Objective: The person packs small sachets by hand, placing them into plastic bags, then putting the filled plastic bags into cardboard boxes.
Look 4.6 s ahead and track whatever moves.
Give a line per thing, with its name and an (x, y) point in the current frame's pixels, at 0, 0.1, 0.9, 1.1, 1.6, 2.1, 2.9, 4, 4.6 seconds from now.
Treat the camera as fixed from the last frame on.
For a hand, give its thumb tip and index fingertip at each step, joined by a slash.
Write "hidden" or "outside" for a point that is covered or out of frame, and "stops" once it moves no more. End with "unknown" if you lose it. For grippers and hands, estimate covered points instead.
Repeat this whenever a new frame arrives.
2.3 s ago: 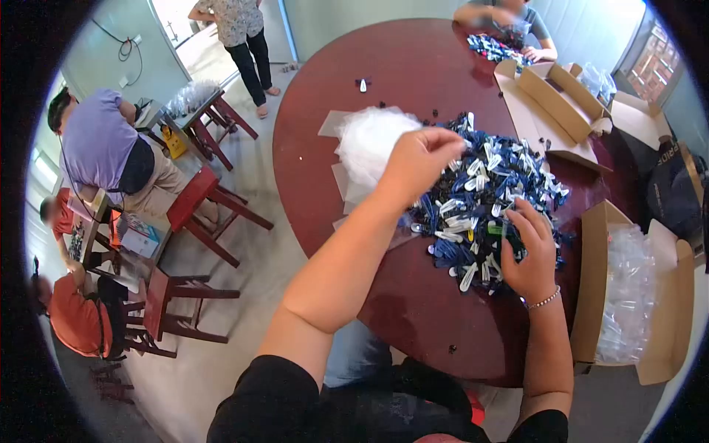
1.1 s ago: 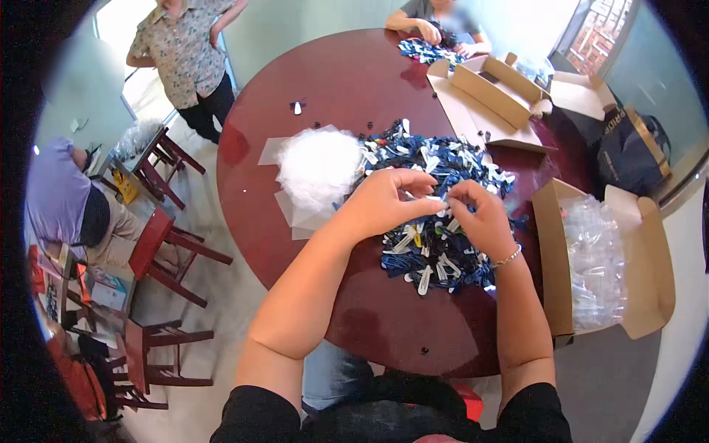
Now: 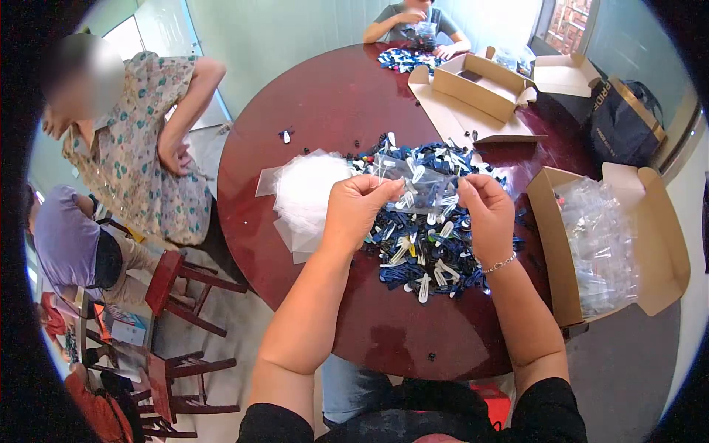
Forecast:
clear plastic bag: (415, 184) (413, 185) (411, 190) (429, 192) (424, 200) (427, 199) (429, 180) (379, 138) (400, 158)
left hand: (398, 184)/(397, 191) (399, 183)/(398, 190) (409, 200)/(418, 168) (416, 236)/(437, 198) (420, 235)/(438, 195) (418, 232)/(426, 212) (428, 215)/(421, 201) (392, 167)/(389, 156) (408, 184)/(402, 171)
right hand: (462, 185)/(458, 183) (455, 186)/(450, 183) (430, 194)/(424, 185) (415, 211)/(410, 205) (407, 229)/(405, 216) (414, 229)/(415, 220) (517, 272)/(522, 255) (363, 251)/(351, 240) (390, 248)/(382, 239)

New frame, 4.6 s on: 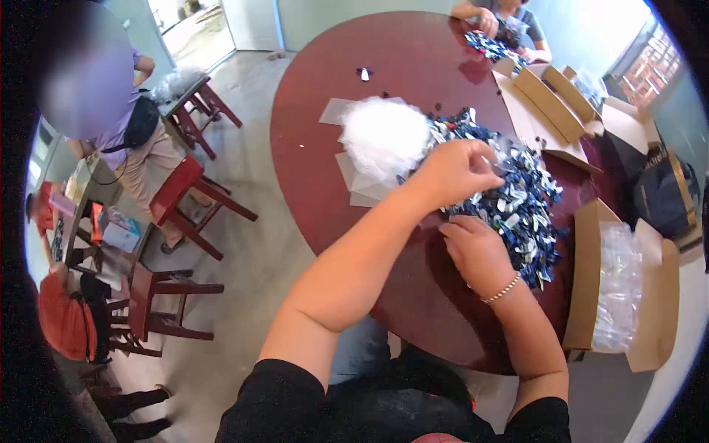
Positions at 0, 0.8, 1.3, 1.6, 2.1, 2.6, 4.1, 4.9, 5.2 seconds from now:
clear plastic bag: (495, 155) (523, 198) (503, 154) (505, 159) (508, 164) (513, 172) (493, 142) (511, 163) (525, 211)
left hand: (496, 185)/(490, 167) (513, 238)/(520, 219) (508, 191)/(508, 178) (507, 196)/(508, 184) (508, 200)/(508, 186) (516, 197)/(512, 195) (501, 165)/(501, 166) (513, 193)/(518, 187) (518, 242)/(525, 227)
right hand: (451, 242)/(446, 230) (540, 204)/(542, 187) (517, 243)/(522, 240) (516, 241)/(522, 238) (514, 227)/(519, 218) (555, 211)/(558, 208) (491, 246)/(488, 235) (524, 236)/(526, 226) (545, 229)/(549, 218)

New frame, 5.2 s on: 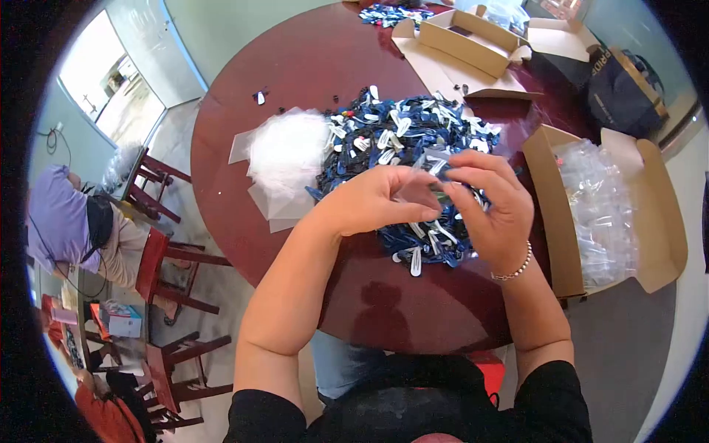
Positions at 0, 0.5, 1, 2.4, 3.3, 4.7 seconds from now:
clear plastic bag: (427, 177) (449, 157) (590, 130) hidden hidden hidden
clear plastic bag: hidden hidden hidden hidden (295, 191) (407, 143)
left hand: (433, 214)/(442, 193) (429, 206)/(448, 185) (423, 185)/(432, 172) (268, 105)/(279, 104) (406, 172)/(404, 169) (400, 164)/(402, 164)
right hand: (456, 189)/(454, 175) (468, 173)/(478, 178) (590, 121)/(592, 130) (315, 190)/(308, 172) (303, 213)/(291, 201) (434, 159)/(437, 139)

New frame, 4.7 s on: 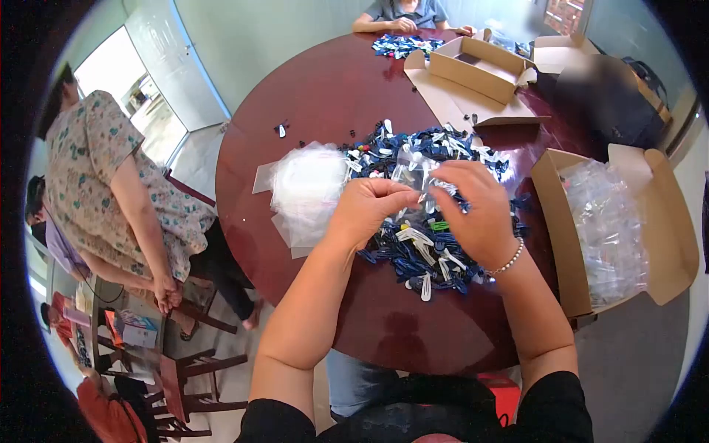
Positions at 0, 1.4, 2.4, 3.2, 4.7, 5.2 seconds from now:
clear plastic bag: (415, 177) (396, 212) (421, 200) (415, 197) (415, 190) (397, 166)
left hand: (411, 196)/(414, 196) (405, 227)/(425, 186) (426, 226)/(417, 215) (421, 220)/(419, 204) (429, 219)/(428, 205) (420, 199)/(421, 193)
right hand: (439, 191)/(440, 173) (402, 246)/(402, 228) (514, 233)/(511, 222) (500, 231)/(501, 224) (445, 184)/(436, 161) (480, 154)/(479, 143)

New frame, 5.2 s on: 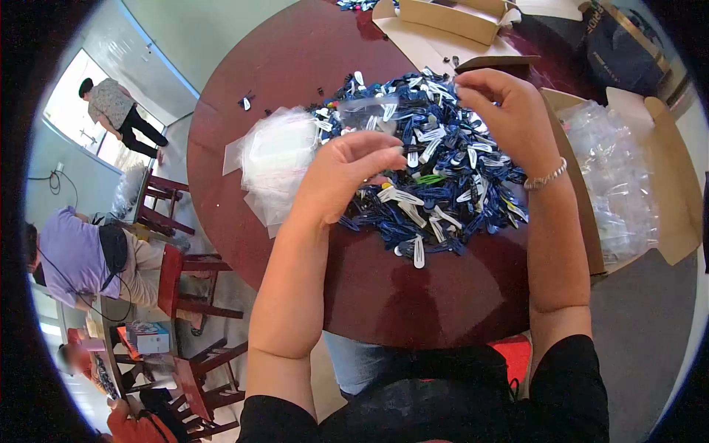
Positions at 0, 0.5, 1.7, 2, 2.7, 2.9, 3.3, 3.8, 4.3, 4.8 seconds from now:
clear plastic bag: (368, 120) (360, 119) (377, 127) (392, 135) (400, 130) (442, 106) (562, 75) (578, 124) hidden hidden
left hand: (397, 154)/(399, 147) (387, 144)/(391, 140) (395, 155)/(399, 149) (407, 171)/(408, 156) (396, 152)/(423, 147) (393, 146)/(402, 138) (400, 154)/(411, 150) (402, 155)/(411, 152) (415, 178)/(415, 188) (386, 358)/(461, 298)
right hand: (464, 95)/(462, 82) (497, 111)/(494, 101) (471, 98)/(472, 94) (432, 126)/(433, 116) (418, 129)/(416, 123) (463, 92)/(461, 88) (576, 67)/(575, 68) (588, 96)/(589, 96) (477, 110)/(472, 95) (304, 232)/(280, 206)

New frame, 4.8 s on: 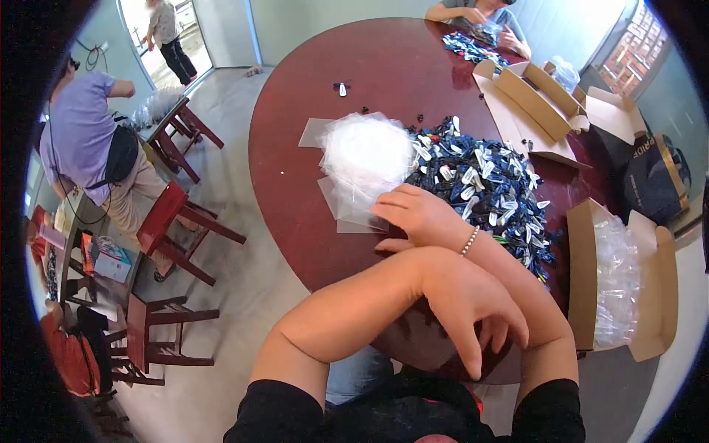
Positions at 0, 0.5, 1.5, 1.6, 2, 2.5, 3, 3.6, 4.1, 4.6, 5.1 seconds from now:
clear plastic bag: (361, 212) (374, 218) (515, 156) (501, 159) (472, 168) (493, 196) (512, 204) (493, 210) (494, 210) (486, 226) (468, 172)
left hand: (473, 373)/(522, 336) (474, 373)/(514, 340) (502, 210)/(489, 191) (503, 210)/(493, 179) (482, 172)/(486, 181) (492, 220)/(495, 209) (489, 225)/(495, 214) (476, 211)/(486, 197) (481, 217)/(499, 186) (497, 246)/(514, 212) (490, 206)/(486, 189)
right hand: (384, 243)/(374, 209) (395, 230)/(402, 225) (548, 182)/(548, 177) (530, 188)/(529, 184) (524, 196)/(538, 176) (510, 220)/(504, 208) (500, 227)/(501, 219) (496, 232)/(491, 216) (497, 236)/(492, 219) (497, 257)/(490, 242) (568, 240)/(573, 220)

